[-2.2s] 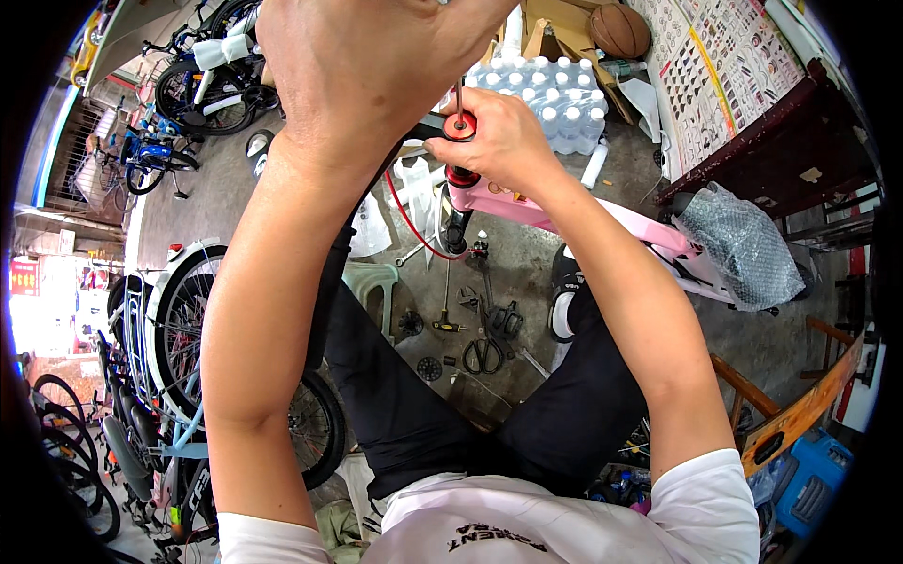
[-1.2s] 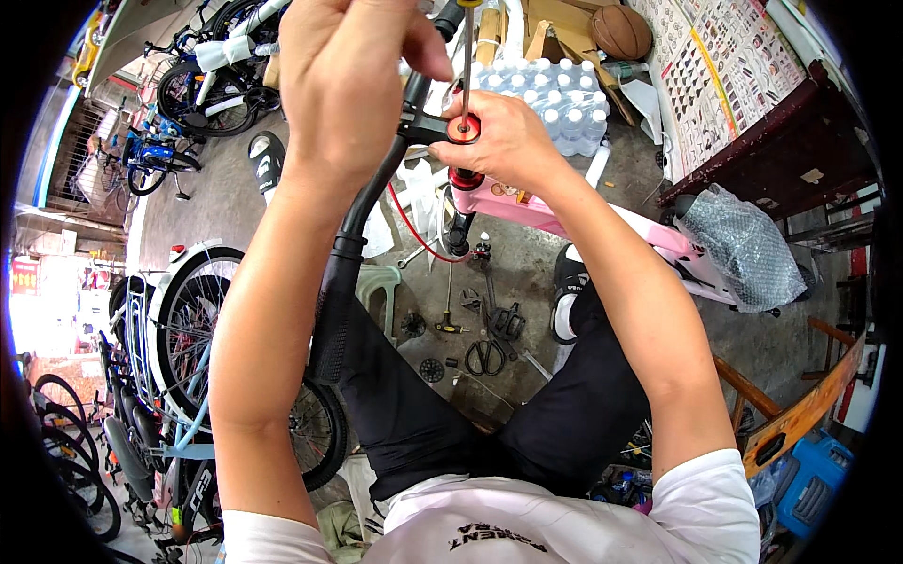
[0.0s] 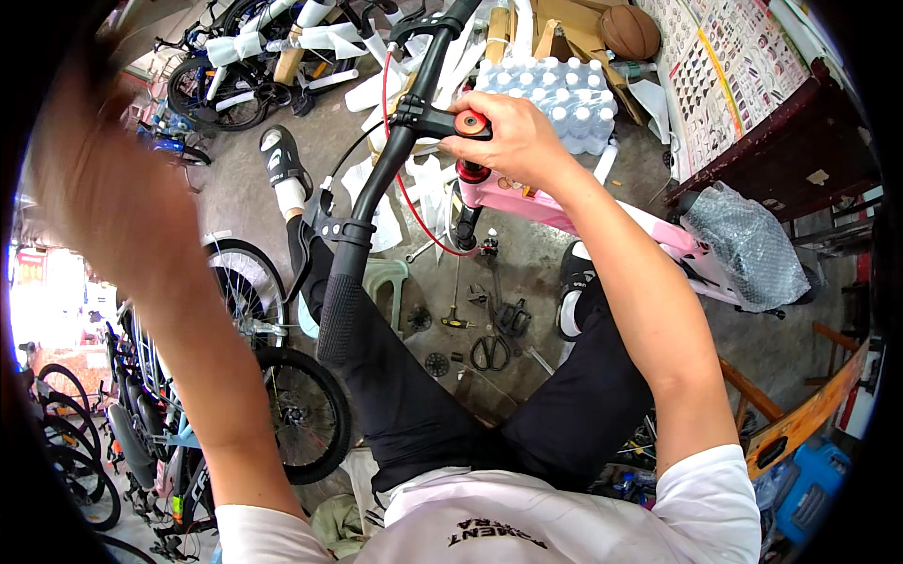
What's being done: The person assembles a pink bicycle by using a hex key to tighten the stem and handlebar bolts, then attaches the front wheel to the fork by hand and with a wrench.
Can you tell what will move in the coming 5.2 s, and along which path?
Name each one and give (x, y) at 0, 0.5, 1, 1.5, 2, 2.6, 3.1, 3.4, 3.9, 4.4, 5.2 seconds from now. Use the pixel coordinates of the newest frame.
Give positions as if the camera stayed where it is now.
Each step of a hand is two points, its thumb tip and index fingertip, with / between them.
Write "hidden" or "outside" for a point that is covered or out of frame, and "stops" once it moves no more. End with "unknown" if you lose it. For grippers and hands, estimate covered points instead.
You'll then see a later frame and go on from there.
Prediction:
black and yellow T-handle hex key: (331, 246) (289, 390) (300, 395) (280, 345) (403, 80) (439, 79) (448, 82) (443, 78) (433, 71) (441, 80) (446, 79)
left hand: (118, 76)/(113, 40) (367, 380)/(299, 325) (353, 353)/(318, 325) (299, 398)/(288, 350) (374, 114)/(377, 103) (421, 104)/(410, 100) (426, 104)/(414, 96) (417, 100)/(413, 83) (403, 92)/(405, 67) (408, 100)/(412, 71) (431, 112)/(413, 102)
right hand: (442, 148)/(456, 121) (444, 155)/(454, 118) (447, 155)/(460, 119) (439, 158)/(457, 122) (441, 157)/(460, 123) (439, 160)/(460, 124) (433, 164)/(460, 129) (431, 165)/(464, 133) (433, 158)/(435, 119) (433, 158)/(441, 118) (438, 154)/(448, 118)

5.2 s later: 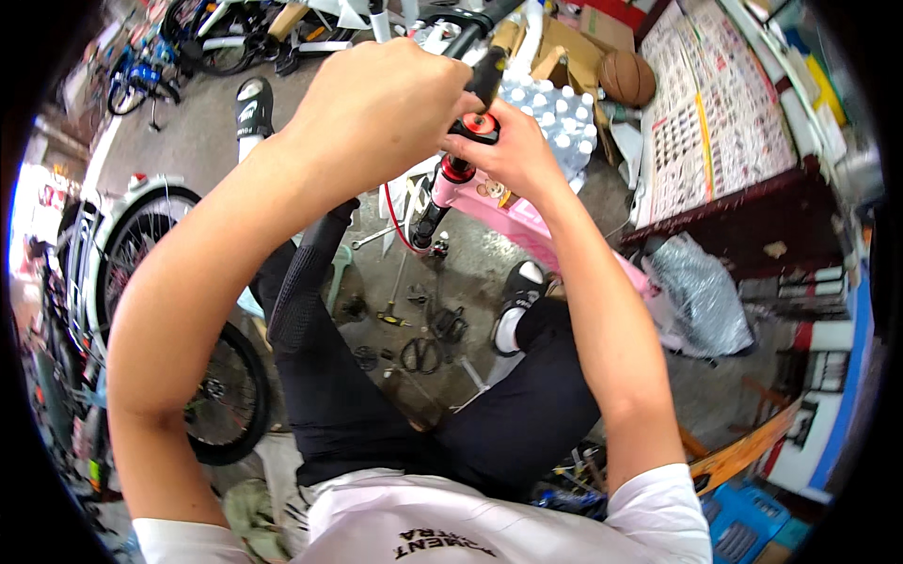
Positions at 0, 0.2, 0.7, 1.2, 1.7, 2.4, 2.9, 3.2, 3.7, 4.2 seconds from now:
black and yellow T-handle hex key: (485, 76) (481, 85) (417, 120) (405, 113) (399, 118) (416, 91) (427, 78) (435, 78) (474, 79) (470, 82)
left hand: (461, 102)/(443, 88) (427, 128)/(436, 95) (311, 226)/(307, 205) (307, 211)/(287, 203) (313, 220)/(290, 210) (289, 141)/(274, 149) (292, 106)/(279, 114) (294, 100)/(281, 109) (290, 155)/(306, 165) (433, 251)/(429, 224)
right hand: (441, 146)/(459, 114) (450, 144)/(474, 125) (460, 143)/(472, 107) (464, 143)/(475, 106) (466, 145)/(476, 109) (467, 146)/(479, 112) (470, 146)/(480, 107) (471, 151)/(481, 111) (474, 144)/(486, 101) (494, 108)/(506, 59)

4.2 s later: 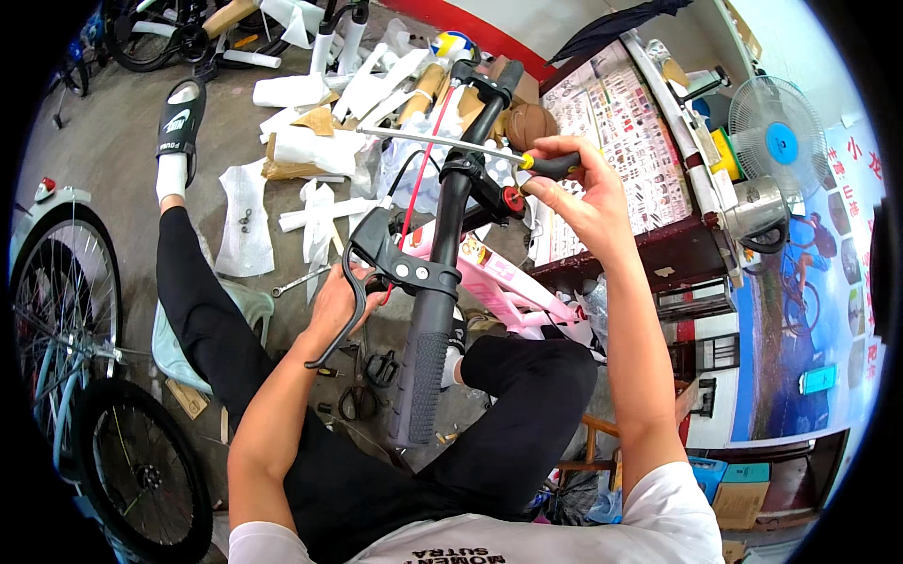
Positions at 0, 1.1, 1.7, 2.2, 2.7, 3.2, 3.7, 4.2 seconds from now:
black and yellow T-handle hex key: (505, 157) (511, 162) (508, 151) (506, 155) (504, 146) (500, 151) (492, 141) (492, 136)
pink bicycle with black handlebar: (480, 268) (485, 272) (479, 265) (462, 260) (475, 260) stops
left hand: (378, 300)/(372, 272) (424, 269)/(406, 247) (404, 262)/(398, 253) (416, 263)/(403, 245) (346, 329)/(401, 308) (405, 317)/(437, 285) stops
right hand: (528, 187)/(541, 145) (529, 174)/(548, 164) (527, 162)/(549, 153) (547, 136)/(544, 153) (549, 131)/(540, 153) (514, 152)/(530, 152) (512, 147)/(528, 149) (513, 144)/(530, 149)

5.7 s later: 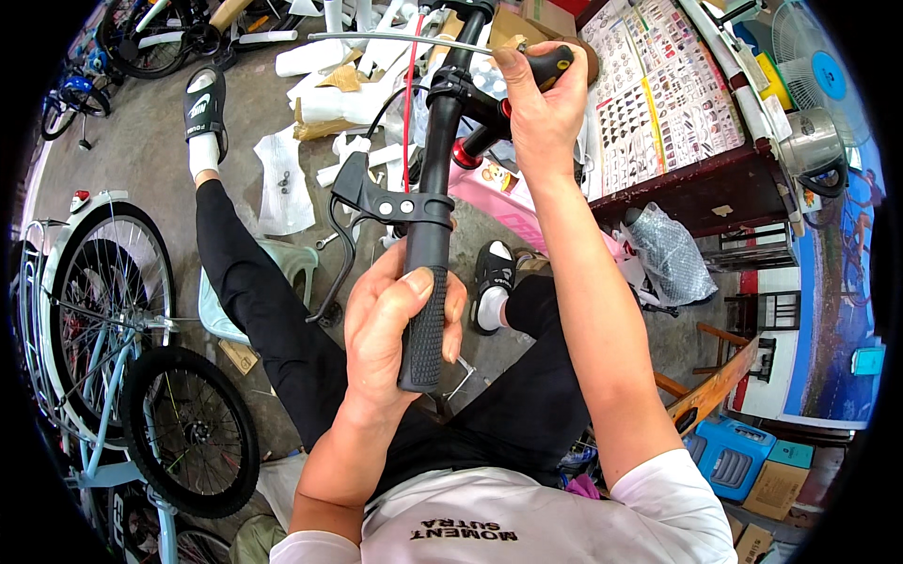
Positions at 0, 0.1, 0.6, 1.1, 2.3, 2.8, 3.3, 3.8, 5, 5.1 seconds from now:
black and yellow T-handle hex key: (483, 51) (483, 51) (481, 47) (686, 75) hidden (380, 280) stops
pink bicycle with black handlebar: (488, 190) (488, 191) (489, 193) (499, 191) (484, 188) (493, 188) (496, 198) (461, 172) (511, 146) (519, 143)
left hand: (417, 272)/(450, 240) (419, 272)/(450, 241) (419, 271)/(446, 232) (408, 271)/(441, 246) (361, 305)/(355, 298) (404, 328)/(391, 319) (263, 352)/(250, 330) (414, 345)/(409, 335) (158, 471)/(139, 482) (171, 469)/(151, 477)
right hand: (498, 54)/(532, 58) (497, 53)/(531, 58) (497, 49)/(532, 58) (715, 67)/(701, 50) (499, 152)/(501, 150) (497, 145)/(506, 142) (485, 129)/(490, 102) (521, 50)/(506, 59) (587, 53)/(563, 59) (599, 56)/(572, 60)

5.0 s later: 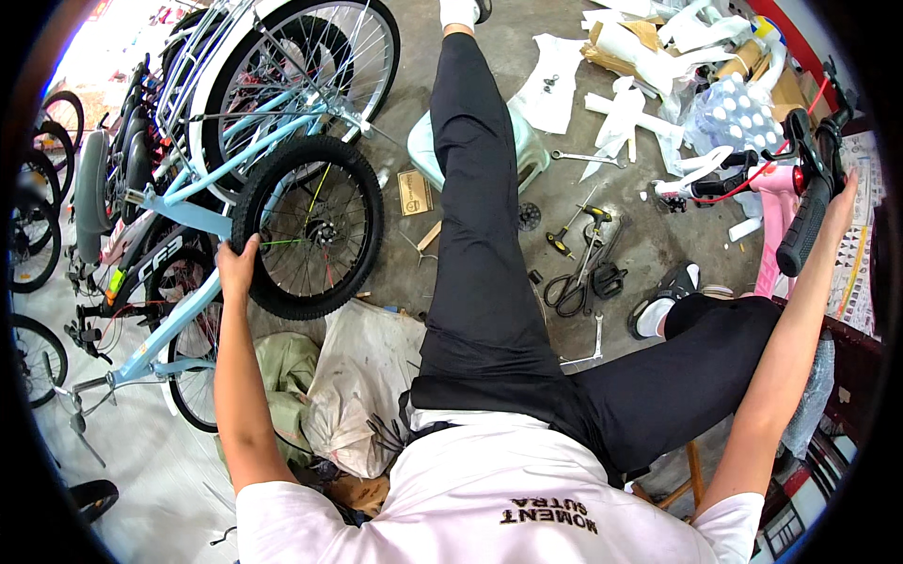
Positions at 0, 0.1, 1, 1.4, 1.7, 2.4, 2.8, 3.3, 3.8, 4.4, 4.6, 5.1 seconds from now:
pink bicycle with black handlebar: (776, 200) (781, 204) (783, 248) (786, 230) stops
small black wheel with colored spokes: (313, 230) (320, 228) (515, 172) (628, 152) (629, 154) (561, 170) (606, 155) (586, 216) (634, 222) (652, 286) (648, 299) (654, 296)
right hand: (855, 175)/(837, 163) (861, 185)/(841, 170) (863, 190)/(846, 168) (868, 223)/(853, 207) (867, 236)/(856, 222) (864, 221)/(857, 215) (862, 215)/(856, 211) (870, 235)/(866, 230) (685, 284)/(721, 226) (648, 377)/(694, 341) (643, 397)/(690, 362) (652, 389)/(695, 362)

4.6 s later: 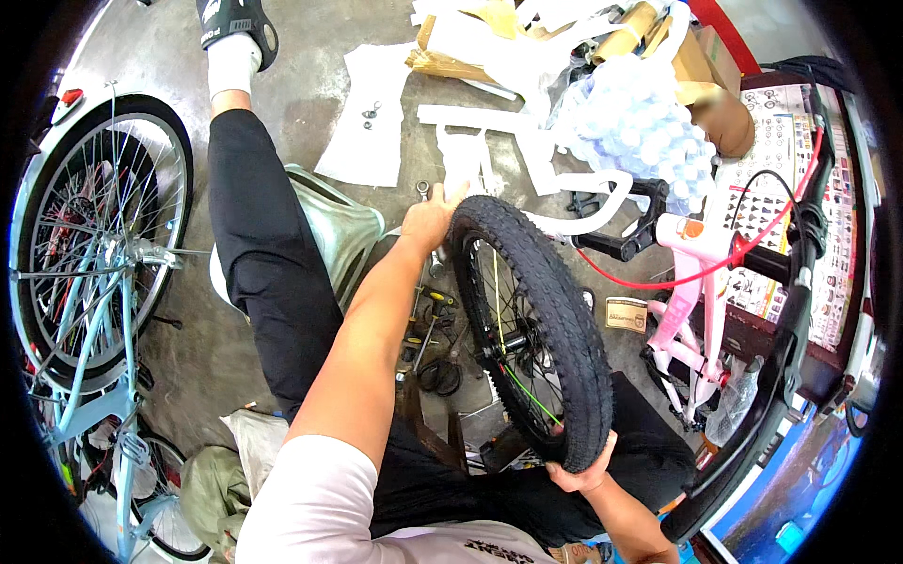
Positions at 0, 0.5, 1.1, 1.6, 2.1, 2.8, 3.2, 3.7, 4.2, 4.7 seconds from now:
small black wheel with colored spokes: (532, 336) (541, 332) (520, 330) (524, 335) (523, 321) (525, 314) (537, 303) (526, 289) (533, 287) (541, 288)
crumpled white foam wrap: (464, 159) (466, 164) outside hidden hidden hidden hidden hidden hidden hidden
long white foam sleeve: (474, 118) (474, 118) (474, 118) (488, 140) (539, 69) hidden hidden hidden hidden hidden
left hand: (442, 221)/(449, 190) (449, 179)/(458, 171) (543, 10)/outside (479, 176)/(514, 141) (524, 86)/(543, 67) (453, 162)/(450, 151) (441, 246)/(450, 232) (467, 270)/(450, 271) (476, 256)/(466, 280) (484, 252)/(466, 248)
right hand: (546, 464)/(589, 426) (554, 458)/(596, 421) (541, 459)/(564, 414) (545, 466)/(579, 419) (539, 456)/(584, 409) (544, 440)/(580, 400) (551, 375)/(593, 328) (545, 337)/(585, 292) (557, 328)/(602, 281) (574, 322)/(600, 284)

